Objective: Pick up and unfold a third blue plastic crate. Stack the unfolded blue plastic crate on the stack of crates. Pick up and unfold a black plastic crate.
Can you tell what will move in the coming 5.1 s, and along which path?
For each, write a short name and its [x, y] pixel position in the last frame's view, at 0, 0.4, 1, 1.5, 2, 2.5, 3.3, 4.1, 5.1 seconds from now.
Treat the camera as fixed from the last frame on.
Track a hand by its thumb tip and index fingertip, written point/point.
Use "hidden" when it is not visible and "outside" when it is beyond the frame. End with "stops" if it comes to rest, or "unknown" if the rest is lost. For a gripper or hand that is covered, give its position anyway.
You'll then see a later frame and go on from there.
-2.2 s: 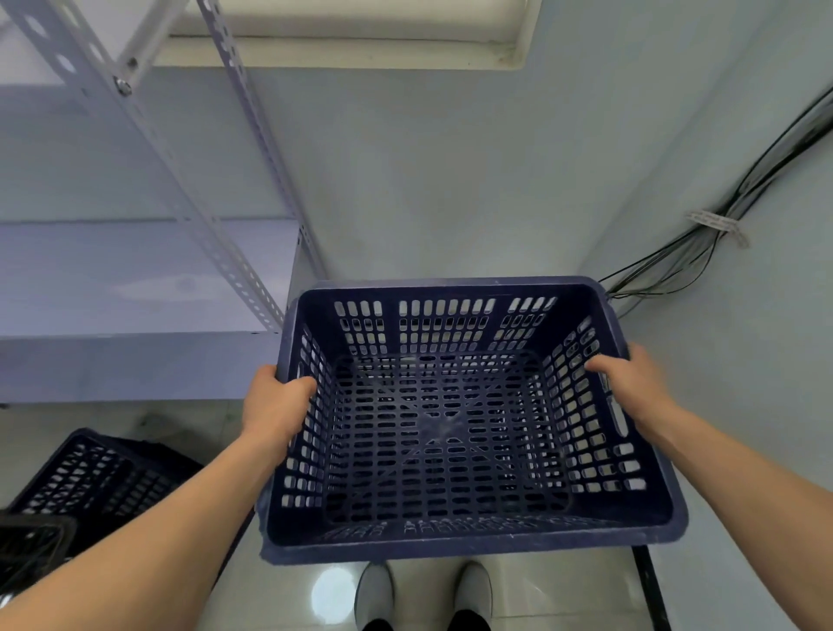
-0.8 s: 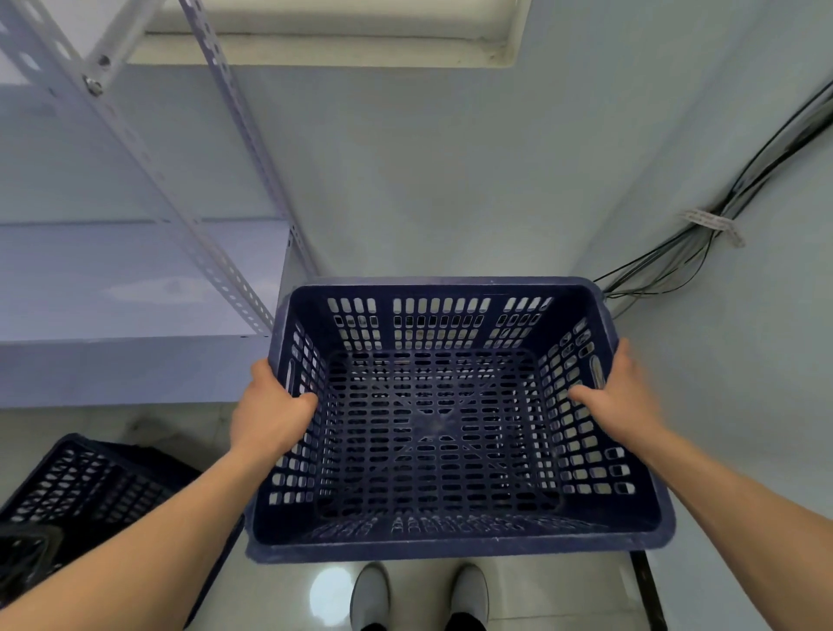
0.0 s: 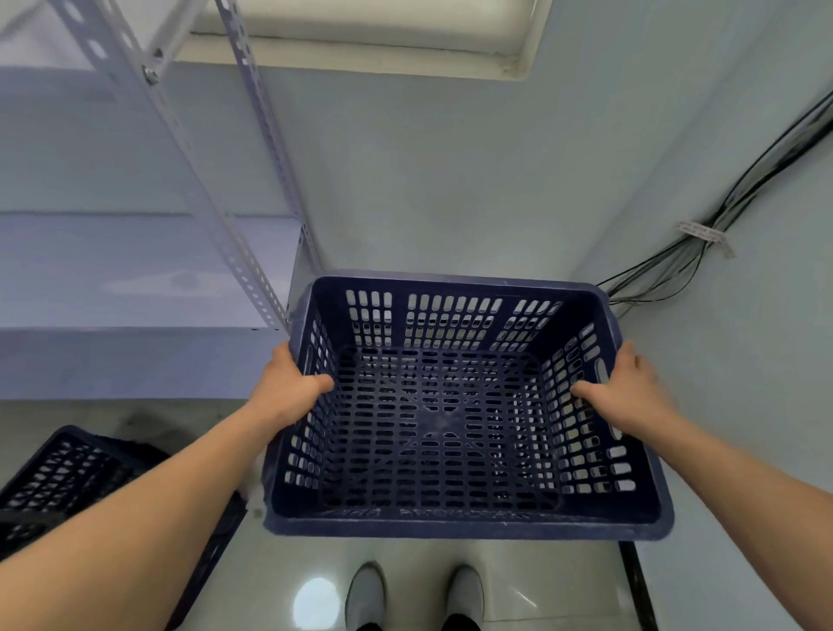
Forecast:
large blue plastic crate: [456, 410] [437, 442] stops
black crate with sailboat logo: [19, 531] [19, 531] [19, 531] [19, 531] [19, 531] [19, 531] [19, 531] [143, 572] [85, 592]
left hand: [331, 385]/[303, 358] [290, 382]/[245, 331] outside unknown
right hand: [569, 387]/[618, 345] [483, 344]/[533, 281] [272, 371]/[317, 247] outside outside outside outside outside outside

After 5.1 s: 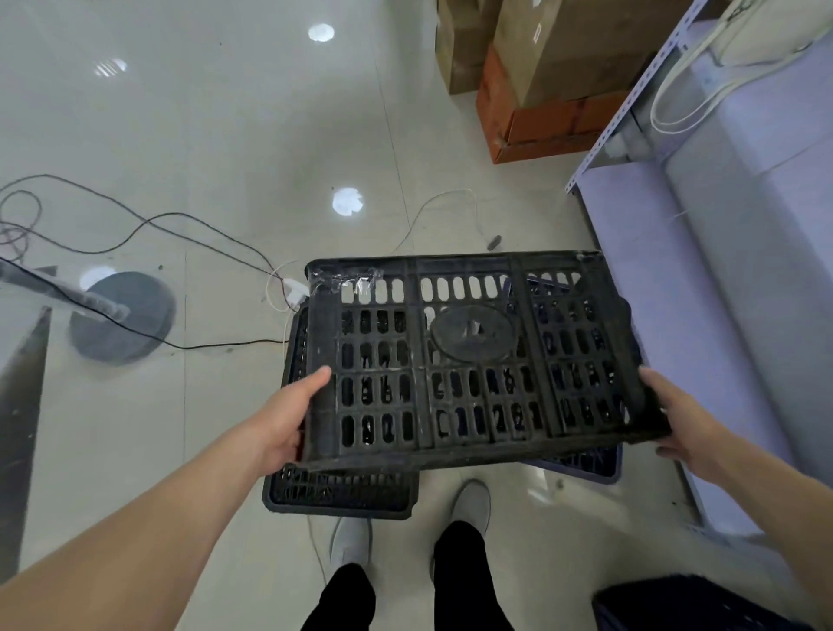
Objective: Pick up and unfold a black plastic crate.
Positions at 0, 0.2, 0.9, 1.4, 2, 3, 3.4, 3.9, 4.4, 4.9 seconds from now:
black crate with sailboat logo: [475, 362] [475, 391] [467, 397] [451, 365] [441, 390] [414, 447] [415, 455] [425, 520] outside outside
left hand: [331, 369]/[348, 391] [349, 379]/[349, 403] [330, 324]/[315, 353] [274, 306]/[319, 336] [279, 386]/[278, 381] [260, 498]/[258, 491] [281, 440]/[285, 425] [274, 455]/[279, 447] [374, 522]/[373, 532] outside
right hand: [638, 365]/[623, 400] [627, 383]/[617, 419] [631, 314]/[611, 342] [655, 317]/[596, 338] [610, 406]/[613, 414] [539, 566]/[547, 574] [545, 511]/[558, 507] outside outside unknown

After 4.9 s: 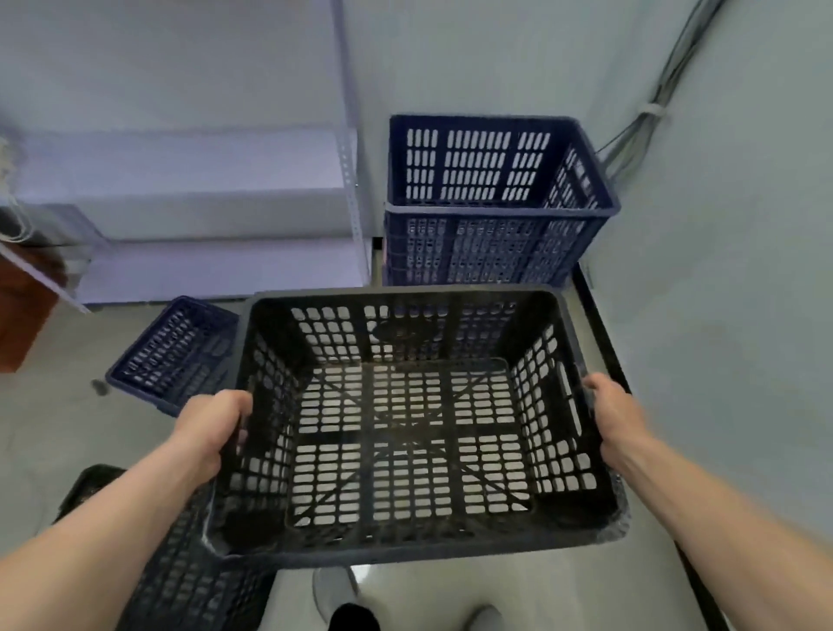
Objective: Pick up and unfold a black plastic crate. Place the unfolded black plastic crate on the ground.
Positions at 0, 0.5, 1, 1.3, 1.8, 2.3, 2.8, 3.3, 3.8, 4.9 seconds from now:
black crate with sailboat logo: [410, 427] [612, 464] [675, 502] [664, 522] [646, 538] [635, 534] [640, 530] stops
left hand: [249, 413]/[253, 415] [474, 394]/[470, 395] [578, 409]/[573, 409] [591, 438]/[590, 441] [590, 465]/[584, 465] [590, 466]/[587, 464] [631, 429]/[608, 406] [673, 368]/[669, 357] [748, 346]/[699, 312] [333, 308]/[397, 362]
right hand: [581, 377]/[564, 393] [806, 489]/[770, 500] outside/[814, 601] [801, 630]/[772, 621] outside/[725, 629] [710, 623]/[698, 625] [785, 545]/[763, 554] outside outside [649, 300]/[601, 325]

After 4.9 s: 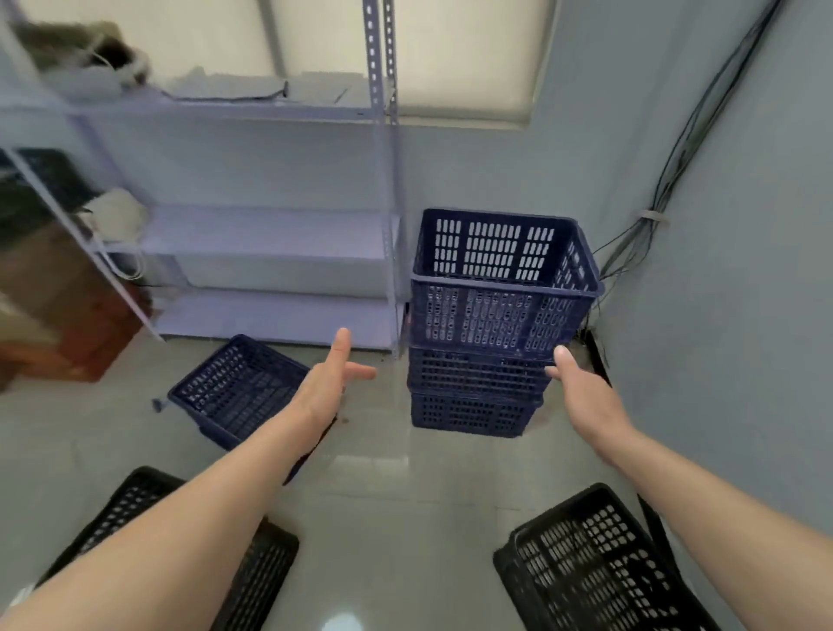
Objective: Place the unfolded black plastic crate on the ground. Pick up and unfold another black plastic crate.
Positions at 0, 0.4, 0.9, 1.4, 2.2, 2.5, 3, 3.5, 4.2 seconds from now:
black crate with gray rim: [195, 559] [195, 559] [195, 559] [195, 559] [195, 559] [194, 569] [188, 565] [124, 529] [137, 529]
left hand: [342, 326]/[382, 372] [36, 384]/[113, 408] outside outside [111, 583]/[46, 606] [126, 587]/[60, 617] [64, 610]/[71, 623] outside/[35, 617] outside/[55, 589]
right hand: [558, 345]/[539, 367] [303, 323]/[326, 356] [85, 412]/[109, 340] [91, 433]/[59, 389] [152, 511]/[165, 473] [158, 517]/[182, 489] [159, 493]/[167, 494] [135, 445]/[152, 470] [135, 456]/[149, 472]

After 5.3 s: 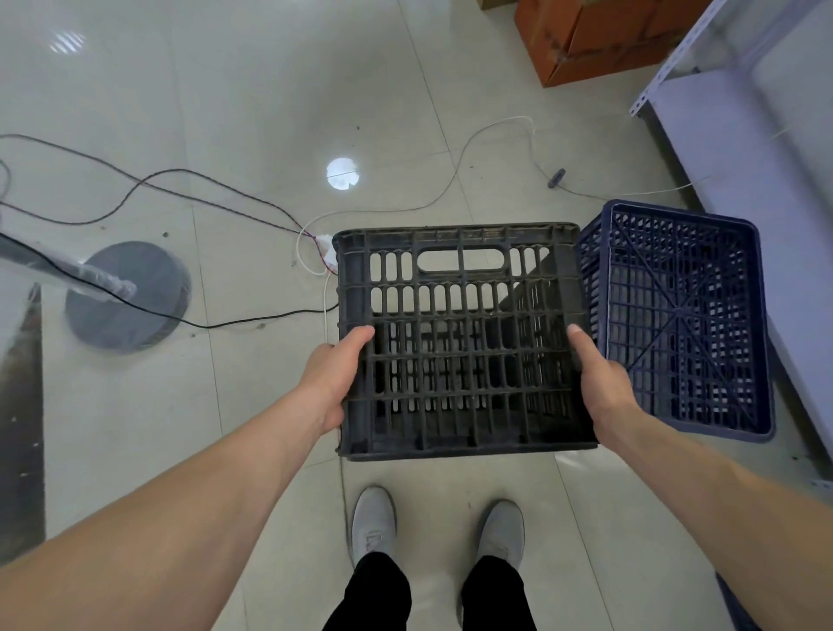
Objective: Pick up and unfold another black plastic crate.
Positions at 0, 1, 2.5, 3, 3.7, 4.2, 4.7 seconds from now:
black crate with gray rim: [462, 341] [462, 454] [464, 480] [443, 482] [434, 507] [431, 517] [432, 544]
left hand: [375, 322]/[367, 345] [365, 393]/[358, 398] [357, 479]/[368, 443] [347, 542]/[337, 518] [342, 459]/[337, 420] [336, 477]/[325, 437] [318, 470]/[306, 455]
right hand: [571, 314]/[572, 352] [583, 426]/[606, 428] [539, 602]/[556, 591] [537, 556]/[572, 561] [515, 576]/[562, 567] [514, 575]/[562, 563] [573, 595]/[574, 594]

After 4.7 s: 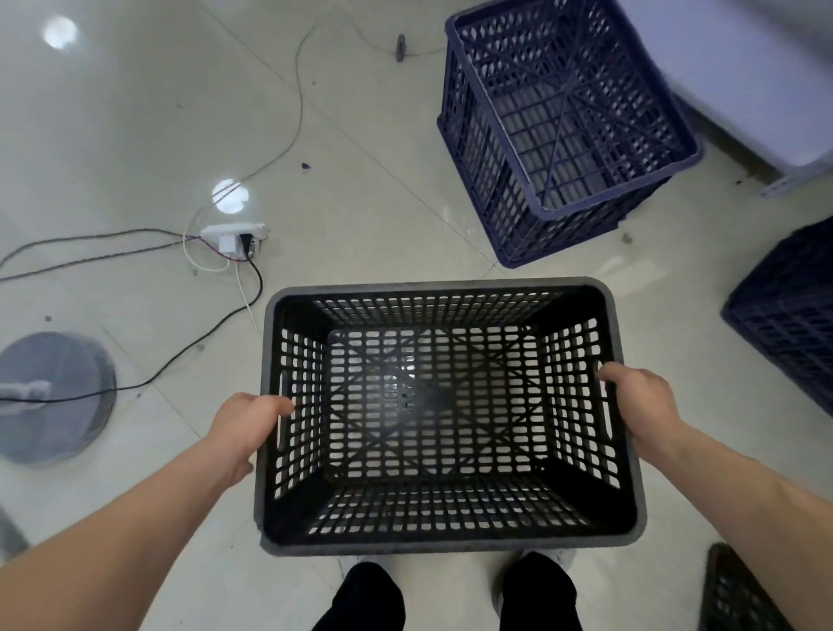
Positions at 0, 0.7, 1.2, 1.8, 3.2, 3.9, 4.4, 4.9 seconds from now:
black crate with gray rim: [445, 414] [589, 281] outside hidden hidden hidden hidden hidden
left hand: [291, 410]/[277, 409] [195, 279]/[202, 286] [252, 16]/[263, 79] outside unknown
right hand: [594, 374]/[599, 379] outside outside unknown

